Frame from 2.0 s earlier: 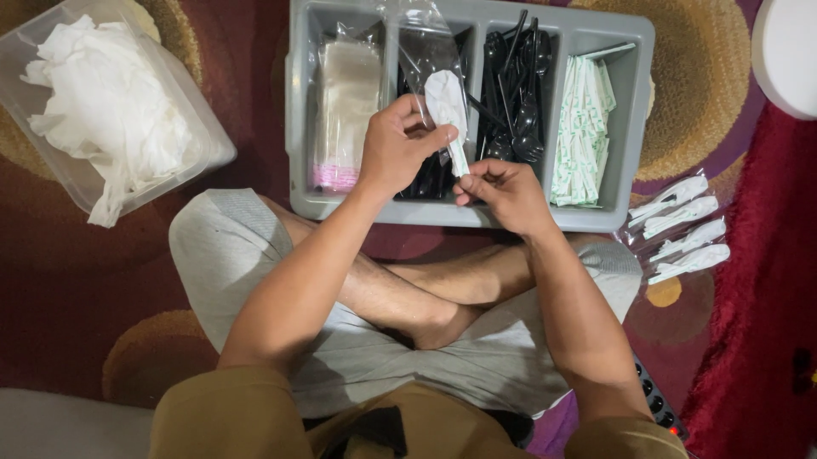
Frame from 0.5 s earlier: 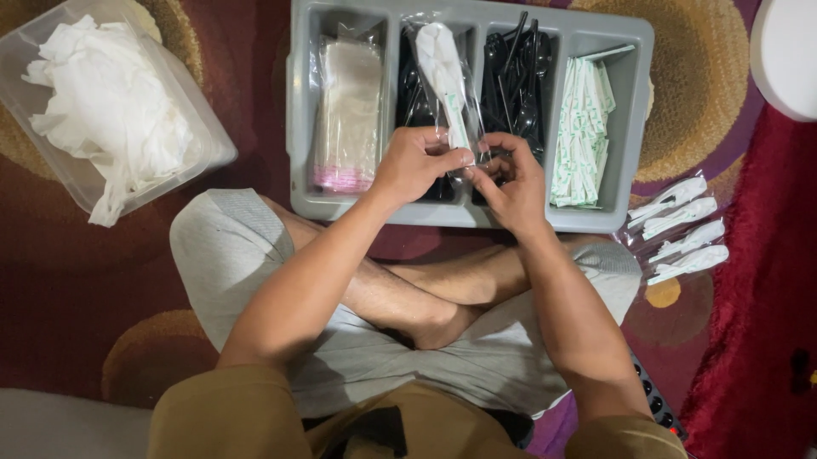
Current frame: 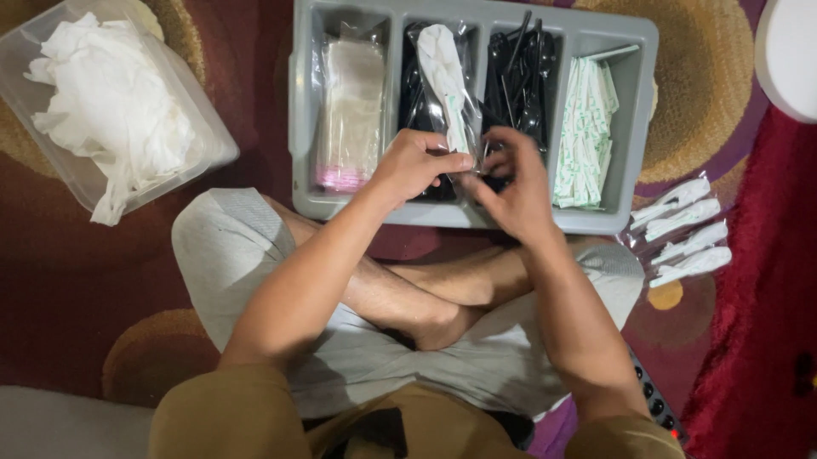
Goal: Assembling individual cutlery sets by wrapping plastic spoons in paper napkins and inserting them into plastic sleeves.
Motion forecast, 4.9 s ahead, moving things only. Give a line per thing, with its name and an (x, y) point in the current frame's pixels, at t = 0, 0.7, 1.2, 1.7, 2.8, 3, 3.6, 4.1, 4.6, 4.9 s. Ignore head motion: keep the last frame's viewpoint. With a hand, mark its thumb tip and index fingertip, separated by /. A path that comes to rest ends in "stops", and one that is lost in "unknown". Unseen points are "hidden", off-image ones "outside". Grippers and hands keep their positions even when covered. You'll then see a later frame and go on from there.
napkin-wrapped cutlery set in clear sleeve: (449, 94) (452, 113) (456, 117) (465, 128) (461, 110) (491, 115) (813, 214) (723, 300) (698, 299) (698, 299)
left hand: (467, 162)/(457, 164) (473, 162)/(460, 162) (472, 165)/(464, 166) (477, 167)/(466, 177) (474, 167)/(464, 178) (483, 193)/(471, 195) (480, 194)/(480, 188) (470, 173)/(468, 169) (381, 129)/(375, 113) (336, 127)/(337, 114)

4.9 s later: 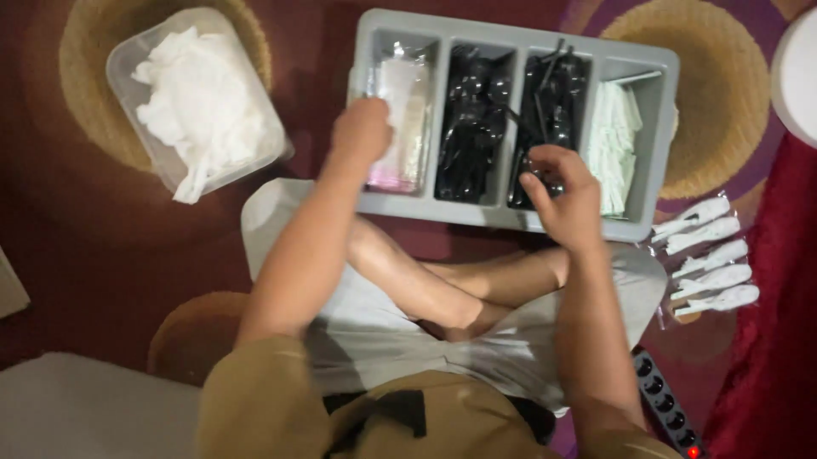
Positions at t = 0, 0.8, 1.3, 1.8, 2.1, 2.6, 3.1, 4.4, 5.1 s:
white paper napkin: hidden hidden hidden hidden hidden hidden hidden (500, 186) (535, 165)
black plastic spoon and fork: hidden hidden hidden hidden hidden hidden (504, 168) (542, 183) (595, 165)
left hand: (384, 129)/(385, 118) (382, 107)/(386, 122) (411, 112)/(417, 109) (409, 117)/(407, 126) (401, 127)/(395, 132) (400, 108)/(392, 113) (205, 152)/(191, 156) (480, 185)/(479, 184) (487, 193)/(485, 173)
right hand: (524, 179)/(532, 160) (499, 193)/(498, 189) (494, 195)/(493, 188) (499, 182)/(499, 167) (471, 183)/(476, 153) (477, 172)/(484, 152) (487, 174)/(500, 156) (537, 181)/(519, 170) (560, 162)/(571, 153)

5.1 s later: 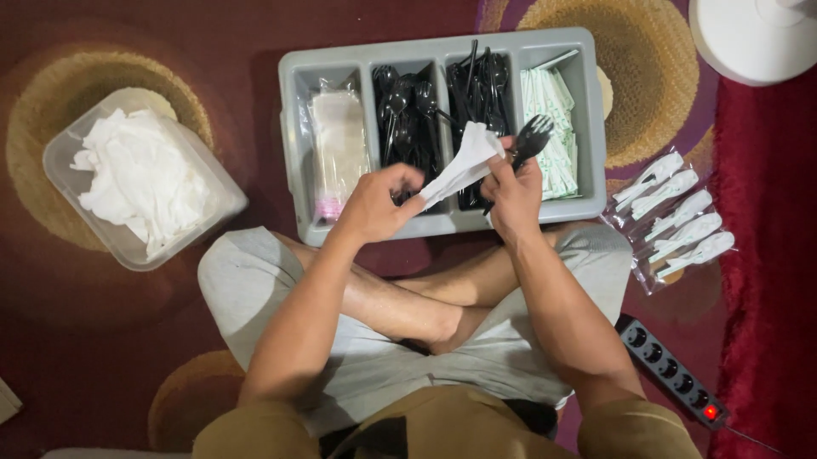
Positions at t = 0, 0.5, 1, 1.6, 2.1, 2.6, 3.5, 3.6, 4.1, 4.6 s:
white paper napkin: (465, 163) (447, 167) (419, 175) (435, 192) (420, 201) (418, 213) (432, 172) (431, 167) (442, 153) (436, 162)
black plastic spoon and fork: (523, 150) (501, 160) (443, 181) (432, 204) (432, 215) (416, 203) (442, 195) (441, 194) (452, 176) (444, 183)
left hand: (423, 201)/(418, 182) (427, 169)/(430, 166) (408, 158)/(409, 152) (421, 189)/(418, 191) (406, 217)/(417, 197) (390, 202)/(402, 175) (429, 192)/(435, 175) (438, 189)/(440, 173) (451, 213)/(453, 193) (418, 163)/(416, 160)
right hand: (491, 155)/(498, 144) (473, 167)/(477, 150) (468, 196)/(458, 176) (438, 212)/(445, 203) (423, 232)/(422, 172) (425, 219)/(422, 200) (432, 188)/(435, 188) (438, 188)/(436, 187) (459, 164)/(453, 177) (443, 170)/(442, 178)

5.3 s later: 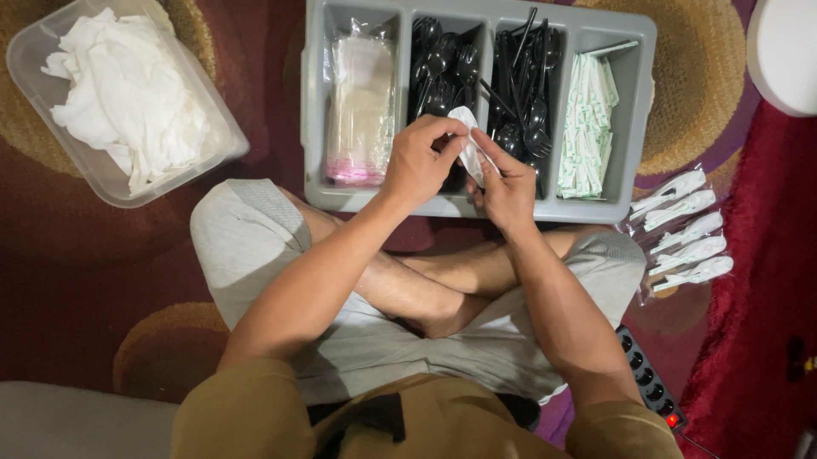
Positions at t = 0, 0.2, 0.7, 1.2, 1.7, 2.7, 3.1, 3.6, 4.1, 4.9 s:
white paper napkin: (470, 140) (462, 133) (454, 128) (460, 142) (470, 150) (461, 137) (452, 131) (451, 134) (456, 139) (460, 136)
black plastic spoon and fork: (475, 161) (469, 157) (464, 151) (466, 163) (474, 172) (466, 160) (459, 156) (457, 158) (460, 161) (465, 159)
left hand: (461, 138)/(466, 130) (458, 135)/(460, 128) (453, 129)/(451, 123) (455, 127)/(456, 123) (467, 143)/(471, 137) (454, 128)/(461, 126) (447, 125)/(452, 123) (448, 125)/(451, 121) (453, 132)/(456, 129) (455, 130)/(458, 126)
right hand: (478, 156)/(475, 131) (472, 160)/(469, 136) (449, 174)/(448, 147) (492, 158)/(476, 142) (461, 176)/(456, 156) (465, 164)/(476, 148) (461, 165)/(473, 153) (462, 169)/(472, 148) (456, 171)/(466, 144) (458, 166)/(473, 134)

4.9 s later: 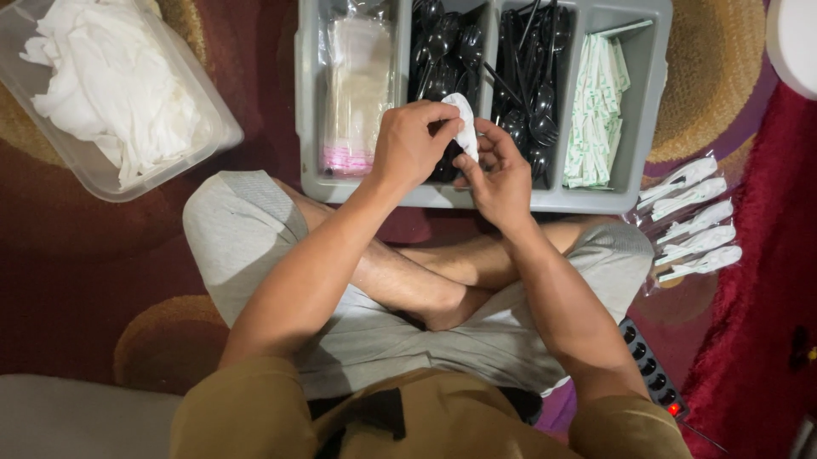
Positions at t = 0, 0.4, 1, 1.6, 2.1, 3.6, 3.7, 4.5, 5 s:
white paper napkin: (463, 125) (464, 124) (716, 96) (757, 101) (569, 95) (530, 84) (532, 86) (513, 96) (490, 123)
black plastic spoon and fork: (468, 149) (471, 146) (695, 120) (734, 124) (567, 126) (528, 111) (530, 112) (517, 124) (496, 149)
paper-wrapped toothpick: hidden hidden hidden hidden (519, 174) (530, 112) (532, 112) (517, 124) (497, 147)
clear plastic sleeve: hidden hidden hidden hidden hidden hidden hidden (367, 86) (456, 86)
left hand: (458, 119)/(462, 115) (460, 124)/(462, 118) (590, 112)/(595, 105) (595, 135)/(602, 141) (512, 154)/(510, 143) (420, 118)/(417, 110) (401, 108)/(399, 106) (345, 78)/(349, 80) (433, 72)/(434, 70)
right hand: (462, 156)/(478, 123) (463, 153)/(467, 145) (677, 130)/(674, 125) (720, 142)/(713, 125) (573, 143)/(559, 125) (526, 133)/(518, 111) (527, 133)/(519, 110) (516, 140)/(506, 122) (500, 166)/(481, 147)

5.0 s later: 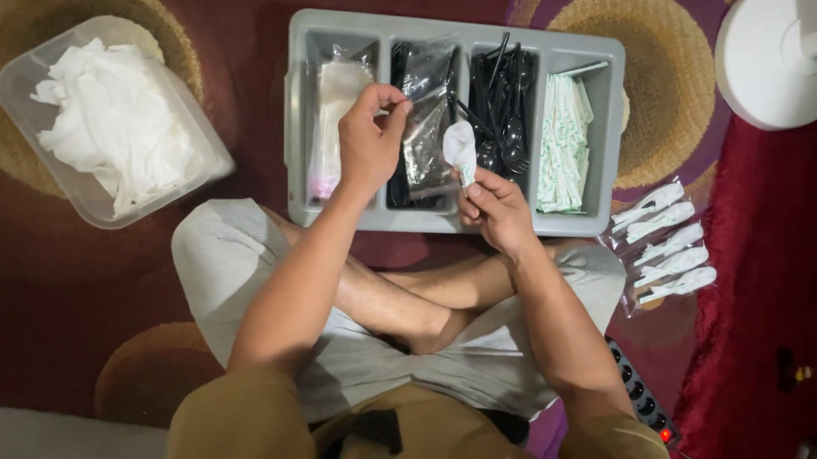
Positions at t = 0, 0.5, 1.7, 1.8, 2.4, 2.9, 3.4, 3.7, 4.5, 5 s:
white paper napkin: (460, 150) (458, 149) (450, 147) (447, 148) (450, 143) (452, 144) (449, 145) (448, 142) (427, 104) (423, 104)
black plastic spoon and fork: (466, 173) (467, 170) (459, 166) (458, 167) (459, 165) (461, 166) (459, 164) (460, 163) (442, 127) (437, 129)
paper-wrapped toothpick: (467, 172) (467, 170) (459, 166) (458, 167) (460, 163) (463, 165) (461, 165) (458, 158) (451, 139) (445, 141)
clear plastic sleeve: (425, 117) (431, 123) (407, 97) (408, 92) (424, 99) (425, 109) (432, 126) (433, 119) (431, 112) (429, 111)
left hand: (405, 105)/(405, 104) (405, 101)/(399, 97) (407, 100)/(405, 99) (405, 98)/(404, 95) (428, 115)/(424, 106) (435, 131)/(435, 120) (455, 162)/(451, 151) (465, 172)/(461, 163) (455, 153)/(447, 146) (456, 149)/(445, 149)
right hand: (470, 189)/(453, 172) (471, 185)/(463, 168) (464, 181)/(452, 171) (462, 179)/(450, 169) (463, 179)/(450, 168) (466, 179)/(453, 168) (467, 181)/(468, 157) (466, 178)/(478, 147) (470, 176)/(466, 176) (468, 176)/(465, 176)

